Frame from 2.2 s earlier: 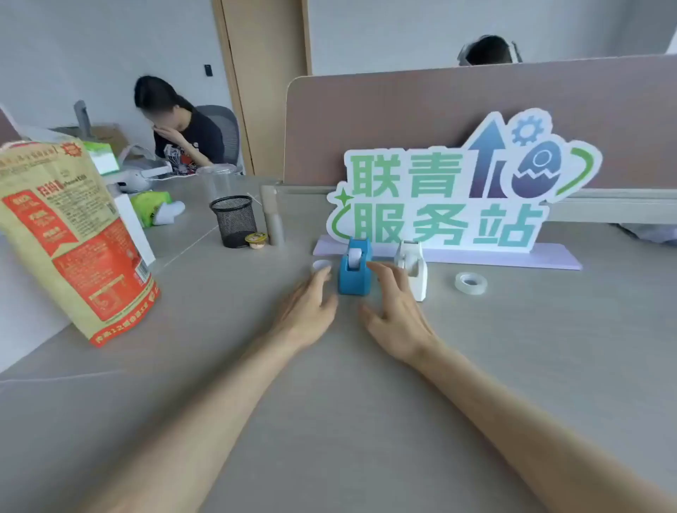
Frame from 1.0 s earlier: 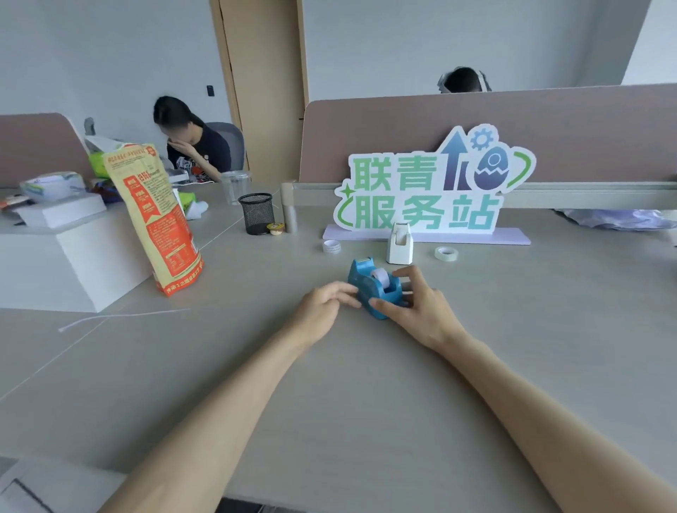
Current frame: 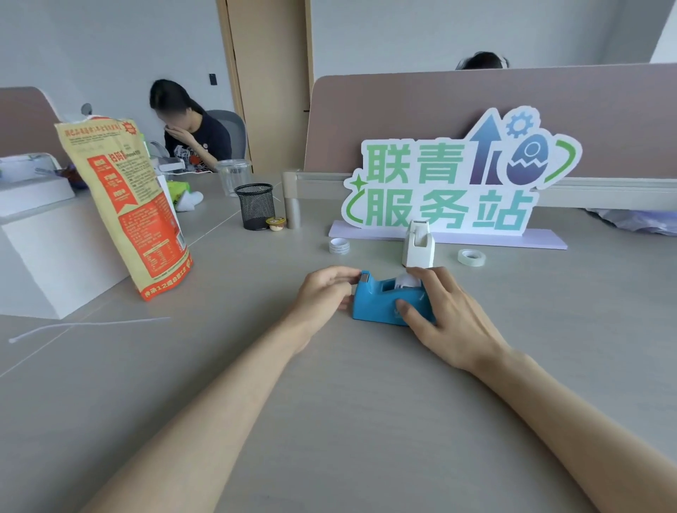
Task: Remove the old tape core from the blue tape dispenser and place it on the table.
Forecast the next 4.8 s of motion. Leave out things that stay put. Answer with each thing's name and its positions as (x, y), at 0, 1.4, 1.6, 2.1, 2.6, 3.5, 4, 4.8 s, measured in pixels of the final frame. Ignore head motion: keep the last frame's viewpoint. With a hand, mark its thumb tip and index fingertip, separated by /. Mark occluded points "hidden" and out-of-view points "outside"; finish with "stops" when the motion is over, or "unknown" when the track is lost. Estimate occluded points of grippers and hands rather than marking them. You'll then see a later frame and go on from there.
blue tape dispenser: (391, 303) (403, 312) (404, 313) stops
wide translucent empty tape core: (408, 281) (412, 287) (415, 287) (426, 284) (418, 327) (417, 318) (398, 335) (387, 337)
small white spindle hub: hidden hidden hidden (425, 287) (421, 298) (414, 318) (346, 301) (328, 299)
left hand: (345, 288)/(364, 273) (371, 307)/(373, 278) (372, 308)/(374, 278) (374, 306)/(372, 273) (410, 346)/(406, 325) (422, 335)/(405, 310) (346, 297)/(349, 295) (318, 260)/(326, 253)
right hand: (403, 301)/(406, 274) (424, 280)/(410, 282) (429, 279)/(410, 278) (444, 280)/(428, 265) (427, 325)/(418, 312) (417, 328)/(443, 326) (408, 344)/(404, 348) (383, 341)/(377, 337)

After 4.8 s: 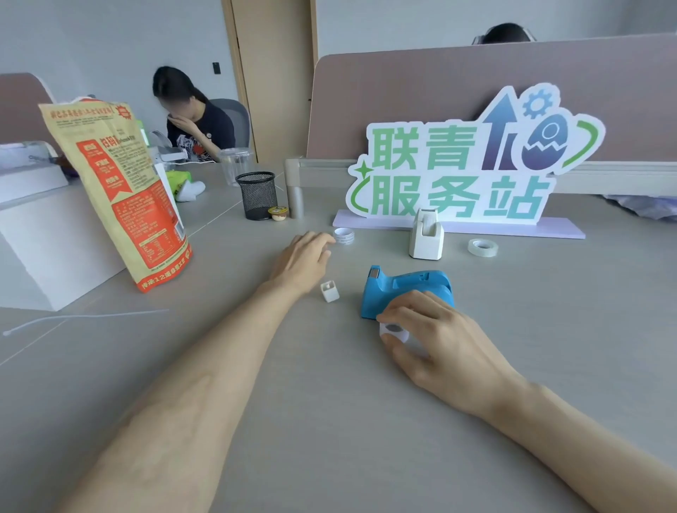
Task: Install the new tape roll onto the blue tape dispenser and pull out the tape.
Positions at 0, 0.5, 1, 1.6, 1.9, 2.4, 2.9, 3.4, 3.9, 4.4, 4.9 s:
small white spindle hub: (330, 291) (330, 291) (330, 291) (330, 291) (330, 291) (334, 286) (404, 289) (400, 297) (409, 298) (420, 298) (422, 300)
clear tape roll with printed core: (344, 235) (333, 244) (310, 256) (415, 310) (417, 308) (415, 308) (428, 292) (418, 302) (421, 302) stops
left hand: (322, 250)/(329, 243) (334, 246)/(328, 247) (307, 255)/(313, 264) (386, 293)/(391, 316) (336, 273)/(338, 258) (332, 291)/(336, 276) (400, 296)/(405, 276) (404, 307)/(402, 291) (404, 299)/(404, 288) (394, 280)/(401, 269) (424, 334)/(411, 270)
right hand: (389, 335)/(383, 331) (392, 333)/(386, 326) (399, 338)/(394, 324) (401, 330)/(410, 284) (401, 327)/(412, 285) (406, 330)/(411, 282) (430, 302)/(420, 271) (425, 313)/(411, 274) (427, 307)/(404, 299) (427, 300)/(412, 299) (425, 308)/(404, 293)

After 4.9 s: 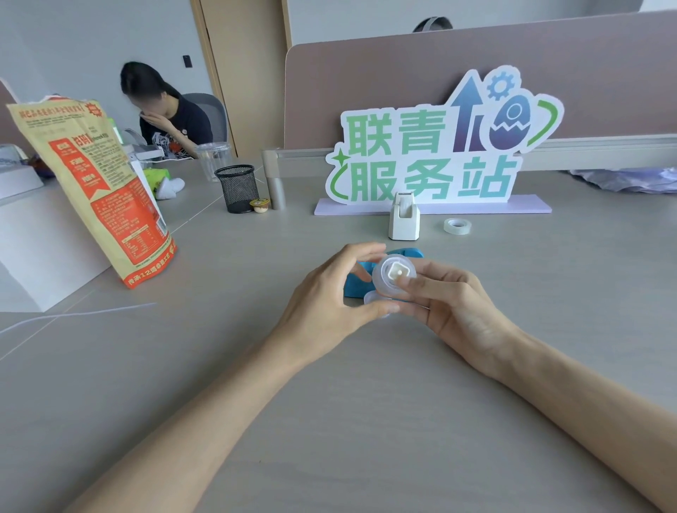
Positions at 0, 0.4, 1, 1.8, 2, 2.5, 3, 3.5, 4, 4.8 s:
small white spindle hub: (397, 274) (399, 269) (396, 274) (397, 275) (396, 273) (393, 273) (410, 244) (404, 253) hidden hidden
clear tape roll with printed core: (395, 275) (395, 271) (394, 277) (395, 269) (394, 266) (392, 265) (408, 240) (402, 248) (399, 254) (398, 254)
left hand: (399, 304)/(385, 247) (378, 279)/(381, 261) (364, 271)/(364, 276) (358, 262)/(359, 262) (347, 246)/(360, 254) (362, 261)/(363, 276) (375, 240)/(374, 249) (371, 251)/(372, 259) stops
right hand: (399, 280)/(380, 269) (403, 274)/(386, 265) (400, 275)/(384, 266) (393, 274)/(393, 251) (393, 272)/(395, 245) (396, 272)/(392, 244) (423, 246)/(414, 226) (412, 250)/(405, 243) (415, 251)/(407, 248) (419, 264)/(403, 250)

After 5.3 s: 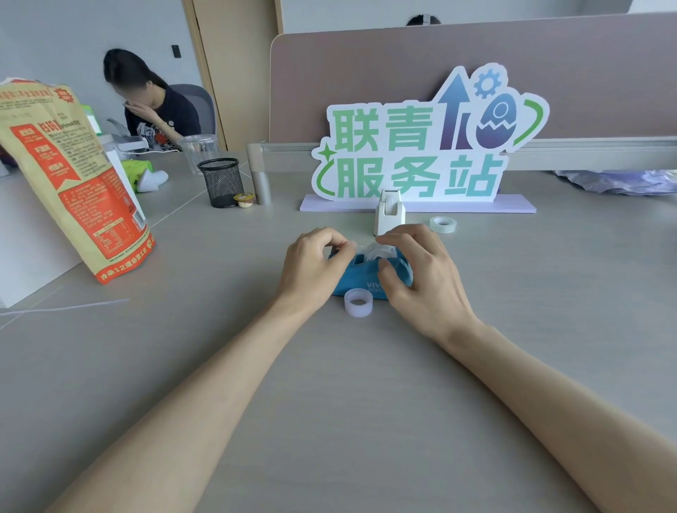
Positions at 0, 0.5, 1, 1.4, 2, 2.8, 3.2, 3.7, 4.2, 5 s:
blue tape dispenser: (370, 276) (370, 276) (370, 276) (370, 276) (370, 276) (370, 276) (352, 275) (354, 271) (347, 250) (334, 215)
clear tape roll with printed core: (380, 253) (376, 251) (376, 251) (376, 251) (376, 251) (376, 251) (375, 251) (366, 253) (349, 237) (334, 204)
left hand: (348, 245)/(347, 254) (327, 239)/(331, 250) (307, 229)/(313, 237) (298, 238)/(304, 246) (307, 257)/(307, 268) (313, 268)/(310, 282) (326, 289)/(325, 271) (329, 269)/(330, 277) (353, 269)/(342, 254) (327, 226)/(316, 229)
right hand: (388, 262)/(379, 242) (390, 254)/(381, 235) (378, 261)/(385, 225) (379, 261)/(384, 225) (379, 261)/(384, 225) (377, 263)/(383, 227) (375, 260)/(392, 227) (398, 288)/(382, 264) (358, 271)/(362, 267) (341, 231)/(351, 221)

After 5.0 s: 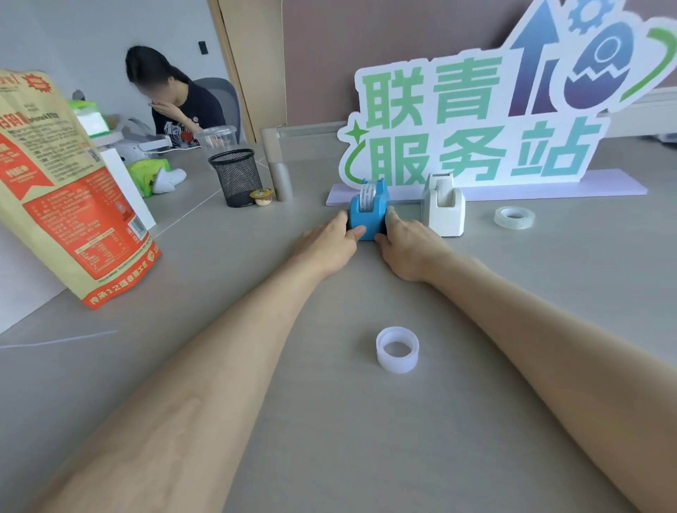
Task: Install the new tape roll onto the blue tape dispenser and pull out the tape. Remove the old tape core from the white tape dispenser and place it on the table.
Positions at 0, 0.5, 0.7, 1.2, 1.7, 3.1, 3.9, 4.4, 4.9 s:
wide translucent empty tape core: (398, 350) (398, 350) (398, 350) (396, 350) (323, 239) (339, 219) stops
white tape dispenser: (443, 207) (443, 207) (443, 207) (443, 207) (443, 207) (505, 395) (521, 355) (670, 405) (670, 405)
thin white empty tape core: hidden hidden hidden hidden hidden (523, 325) (562, 284) (505, 346) (501, 346)
small white spindle hub: hidden hidden hidden hidden hidden hidden (561, 287) (503, 346) (498, 347)
left hand: (359, 226)/(345, 229) (359, 236)/(344, 243) (358, 257)/(350, 250) (402, 361)/(391, 327) (330, 240)/(323, 255) (435, 358)/(418, 276) (452, 325)/(439, 277) (492, 320)/(477, 286) (485, 347)/(468, 326)
right hand: (377, 231)/(389, 217) (394, 247)/(396, 249) (407, 263)/(406, 268) (427, 311)/(420, 315) (444, 275)/(436, 260) (541, 390)/(503, 315) (593, 268)/(556, 265) (517, 327)/(512, 308) (502, 347)/(511, 336)

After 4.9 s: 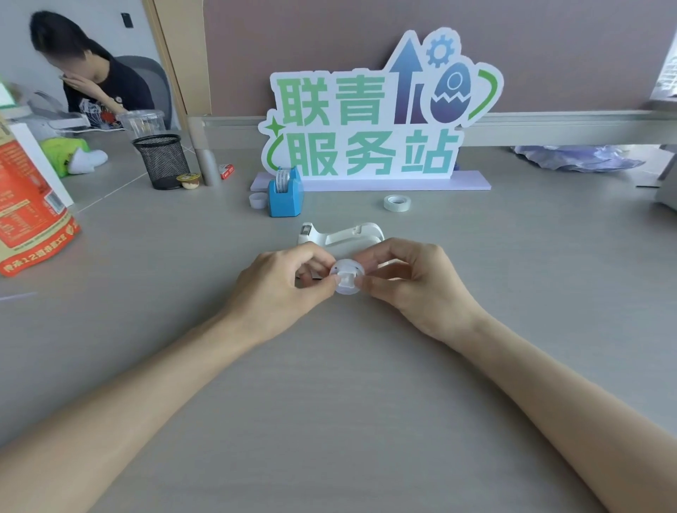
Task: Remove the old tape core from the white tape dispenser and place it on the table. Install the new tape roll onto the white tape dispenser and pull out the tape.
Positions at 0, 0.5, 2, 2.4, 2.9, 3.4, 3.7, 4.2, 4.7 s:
thin white empty tape core: (347, 276) (353, 270) (397, 287) (397, 287) (397, 287) hidden hidden hidden hidden
small white spindle hub: (347, 278) (354, 286) (354, 286) (354, 286) (333, 240) (348, 251) (346, 250) (341, 247) (337, 239)
pale green-tinted tape roll: (397, 203) (397, 203) hidden (403, 219) (377, 235) (363, 243) (360, 243) (358, 242) (364, 238)
left hand: (339, 278)/(335, 269) (340, 269)/(343, 265) (321, 255)/(337, 239) (346, 282)/(361, 270) (335, 250)/(316, 245) (358, 261)/(349, 241) (356, 257)/(348, 245) (351, 255)/(341, 240) (344, 246)/(354, 220)
right hand: (352, 279)/(356, 271) (358, 269)/(360, 262) (398, 228)/(406, 222) (410, 225)/(408, 236) (396, 218)/(376, 243) (375, 232)/(347, 252) (373, 232)/(354, 255) (366, 241)/(353, 253) (376, 234)/(357, 242)

